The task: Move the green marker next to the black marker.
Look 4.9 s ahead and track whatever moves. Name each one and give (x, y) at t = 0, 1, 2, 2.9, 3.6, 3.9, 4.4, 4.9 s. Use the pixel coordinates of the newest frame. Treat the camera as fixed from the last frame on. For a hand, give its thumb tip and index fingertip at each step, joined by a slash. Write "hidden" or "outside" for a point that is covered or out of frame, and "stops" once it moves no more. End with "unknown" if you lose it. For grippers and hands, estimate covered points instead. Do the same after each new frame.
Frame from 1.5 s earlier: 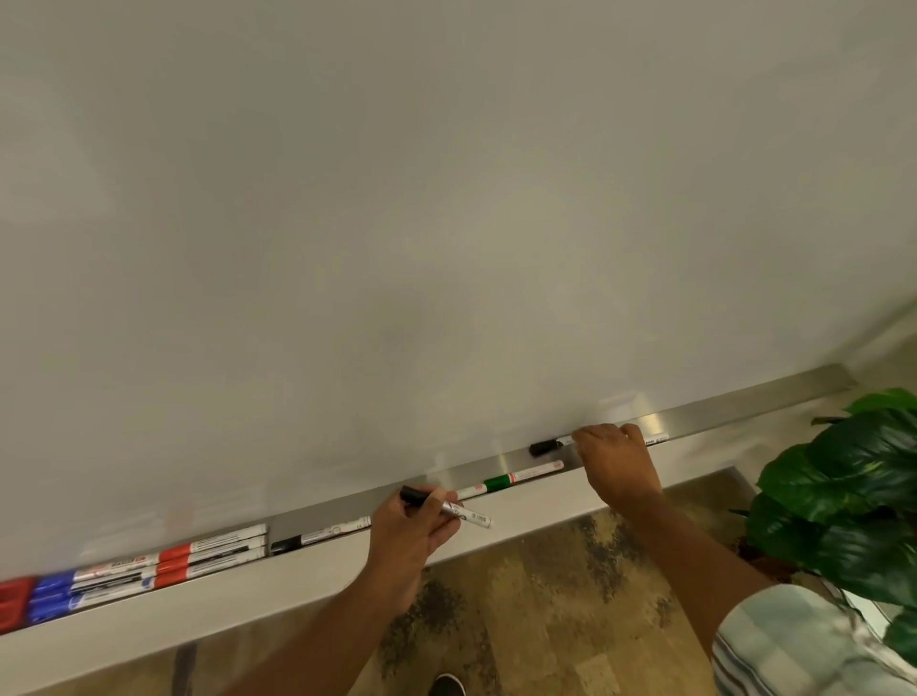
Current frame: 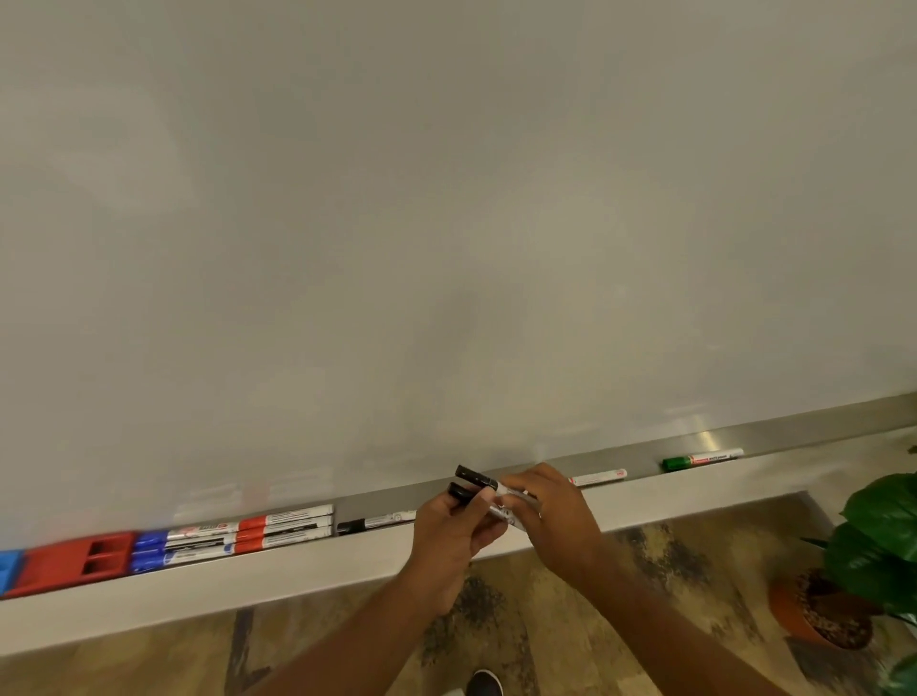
black-capped marker: (487, 507) (410, 504) (382, 511) (375, 510) stops
black-capped marker: (496, 487) (409, 491) (381, 501) stops
green-capped marker: (510, 496) (510, 496) (510, 496) (510, 496) (496, 496) (495, 497) (468, 503) (461, 506)
green-capped marker: (590, 479) (590, 479) (590, 479) (590, 479) (590, 479) (582, 482) (561, 483) (528, 477)
left hand: (486, 491)/(495, 489) (397, 498)/(404, 507) (391, 576)/(372, 508) (436, 569)/(430, 500) (554, 531)/(533, 470) (529, 539)/(508, 479) (499, 550)/(482, 491) (512, 489)/(508, 478)
right hand: (507, 489)/(498, 492) (452, 496)/(448, 491) (419, 495)/(417, 497) (507, 502)/(511, 487) (600, 486)/(594, 470) (602, 484)/(592, 473) (579, 484)/(576, 486) (537, 487)/(544, 497)

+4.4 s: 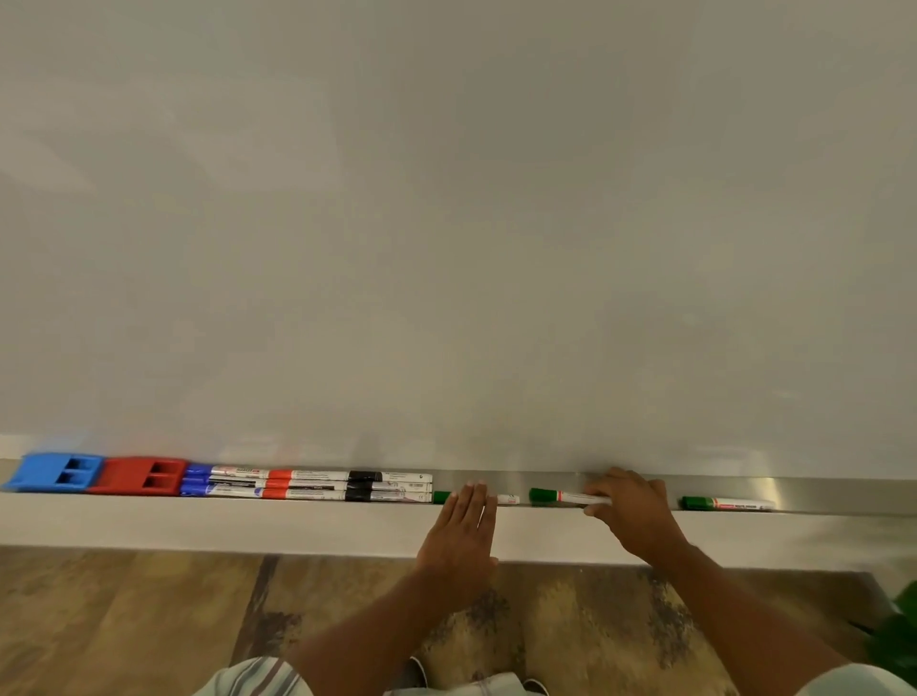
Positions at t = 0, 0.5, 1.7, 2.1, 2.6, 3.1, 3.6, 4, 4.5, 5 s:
green-capped marker: (570, 498) (535, 483) (555, 505) (554, 509) (555, 512) (531, 504) (505, 492) (506, 483) (493, 484) (476, 487)
green-capped marker: (725, 504) (725, 504) (727, 505) (710, 506) (612, 483) (539, 497) (510, 483) (510, 474) (496, 474) (476, 478)
left hand: (496, 548)/(490, 489) (517, 491)/(515, 481) (554, 497)/(557, 494) (551, 498)/(556, 500) (551, 499)/(557, 503) (539, 494)/(546, 492) (503, 481)/(506, 480) (501, 492)/(508, 497) (516, 534)/(505, 473) (497, 544)/(480, 480)
right hand: (588, 503)/(585, 504) (541, 495)/(546, 505) (713, 510)/(713, 492) (717, 506)/(700, 496) (606, 489)/(610, 485) (538, 494)/(527, 487) (552, 501)/(545, 502) (551, 489)/(548, 486) (530, 480)/(531, 475) (509, 481)/(511, 478)

